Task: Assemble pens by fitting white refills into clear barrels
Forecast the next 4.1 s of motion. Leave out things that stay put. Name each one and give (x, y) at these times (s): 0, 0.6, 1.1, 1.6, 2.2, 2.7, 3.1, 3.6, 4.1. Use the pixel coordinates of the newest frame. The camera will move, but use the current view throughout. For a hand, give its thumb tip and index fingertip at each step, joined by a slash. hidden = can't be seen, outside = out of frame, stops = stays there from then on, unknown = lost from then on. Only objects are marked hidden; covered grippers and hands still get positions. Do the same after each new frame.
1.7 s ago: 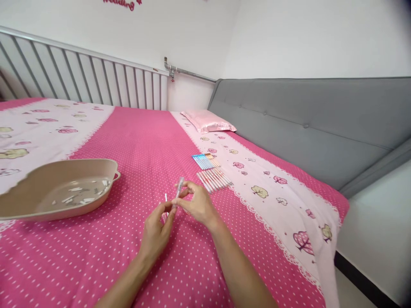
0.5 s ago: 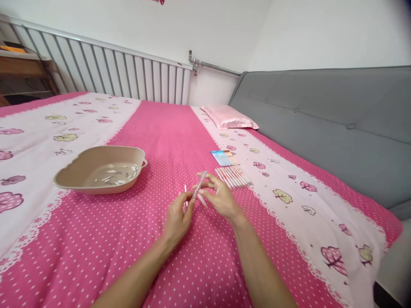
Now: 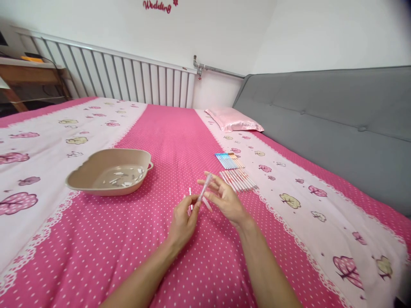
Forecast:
pink pen with clear cap: (204, 190) (203, 189) (203, 187) (203, 186) (199, 187) (179, 186) stops
left hand: (200, 203)/(204, 200) (202, 203)/(205, 199) (203, 204)/(204, 204) (203, 202)/(207, 205) (203, 204)/(200, 206) (191, 193)/(186, 193) (191, 194)/(185, 196) (188, 192)/(186, 191) (186, 191)/(181, 189)
right hand: (204, 192)/(204, 174) (203, 193)/(205, 176) (200, 195)/(201, 182) (201, 197)/(198, 181) (195, 198)/(194, 185) (196, 211)/(196, 204) (194, 208)/(194, 209) stops

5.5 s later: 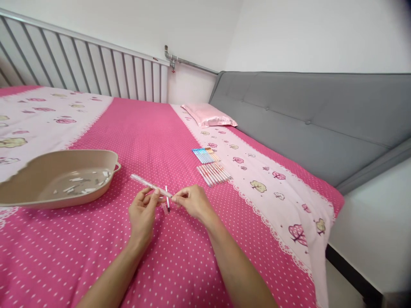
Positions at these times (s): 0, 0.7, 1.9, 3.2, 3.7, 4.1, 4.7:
pink pen with clear cap: (152, 187) (156, 183) (222, 181) (219, 184) stops
left hand: (160, 191)/(155, 187) (160, 190)/(156, 186) (159, 191)/(157, 188) (158, 202)/(158, 197) (162, 206)/(165, 198) (158, 208)/(163, 199) (162, 210)/(170, 205)
right hand: (173, 198)/(172, 201) (176, 195)/(174, 198) (209, 187)/(208, 190) (188, 200)/(189, 197) (180, 200)/(177, 193) (167, 206)/(164, 202) (174, 205)/(173, 206)

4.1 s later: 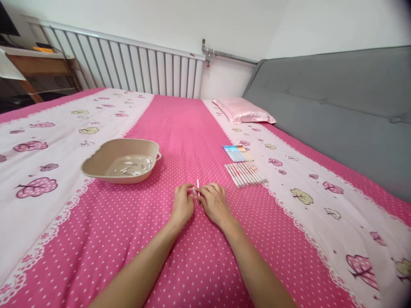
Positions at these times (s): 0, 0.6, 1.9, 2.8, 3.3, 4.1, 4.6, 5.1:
white pen refill: (198, 190) (203, 190) (213, 183) (209, 186) (208, 185) (206, 198) (205, 206) (198, 195)
translucent pink pen barrel: (214, 193) (214, 193) (214, 193) (214, 193) (215, 192) (225, 191) (205, 187) (190, 188)
left hand: (190, 195)/(195, 188) (194, 198)/(201, 195) (198, 189)/(198, 186) (202, 192)/(203, 189) (198, 190)/(199, 188) (198, 192)/(205, 192) (204, 189)/(204, 189) (194, 185)/(193, 196)
right hand: (199, 196)/(196, 191) (205, 196)/(203, 196) (227, 182)/(221, 181) (224, 186)/(208, 174) (214, 195)/(215, 192) (227, 194)/(224, 184) (206, 194)/(209, 191) (203, 206)/(207, 199)

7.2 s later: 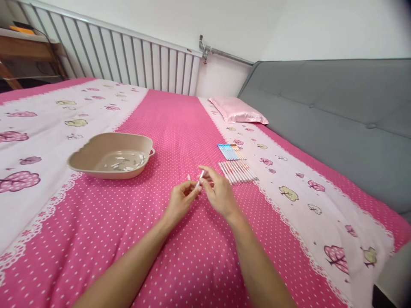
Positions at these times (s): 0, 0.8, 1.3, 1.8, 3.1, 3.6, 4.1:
white pen refill: (200, 180) (186, 172) (189, 173) (185, 175) (146, 206) (127, 219) (104, 235)
translucent pink pen barrel: (189, 179) (195, 181) (214, 185) (211, 189) (211, 186) stops
short clear pen front section: (195, 189) (184, 183) (187, 183) (184, 184) (146, 217) (130, 230) (109, 246)
left hand: (203, 187)/(203, 188) (190, 179)/(190, 182) (192, 180)/(192, 183) (188, 180)/(189, 185) (152, 217)/(157, 214) unknown
right hand: (203, 179)/(199, 164) (201, 185)/(199, 181) (215, 193)/(219, 191) (218, 205)/(217, 196) (235, 268)/(242, 226) (235, 268)/(238, 235) (236, 268)/(238, 239)

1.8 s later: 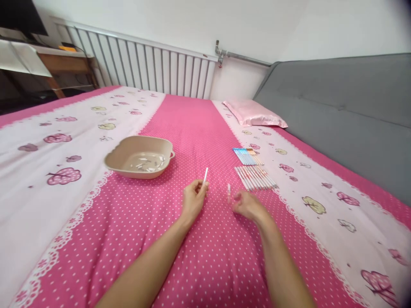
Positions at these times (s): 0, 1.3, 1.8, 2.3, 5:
white pen refill: (205, 177) (171, 203) (155, 214) (137, 226) (142, 221)
short clear pen front section: (204, 186) (171, 215) (157, 226) (141, 238) (144, 232)
left hand: (209, 182)/(208, 187) (177, 216)/(179, 212) unknown
right hand: (236, 209)/(234, 200) (256, 276)/(262, 234) (256, 276)/(258, 242) (258, 276)/(258, 247) unknown

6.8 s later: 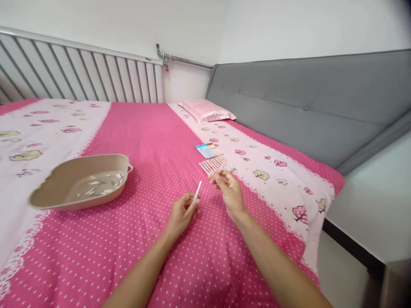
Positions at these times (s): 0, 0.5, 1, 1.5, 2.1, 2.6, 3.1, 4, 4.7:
translucent pink pen barrel: (219, 170) (218, 172) (210, 179) (207, 181) (210, 180) (209, 181) (210, 180) (208, 180) (205, 179)
right hand: (216, 174)/(214, 175) (216, 178)/(212, 177) (207, 184)/(205, 182) (201, 192)/(201, 186) (203, 189)/(201, 182) (202, 190)/(201, 184) (203, 190)/(200, 183) (200, 192)/(201, 189) (202, 191)/(199, 183)

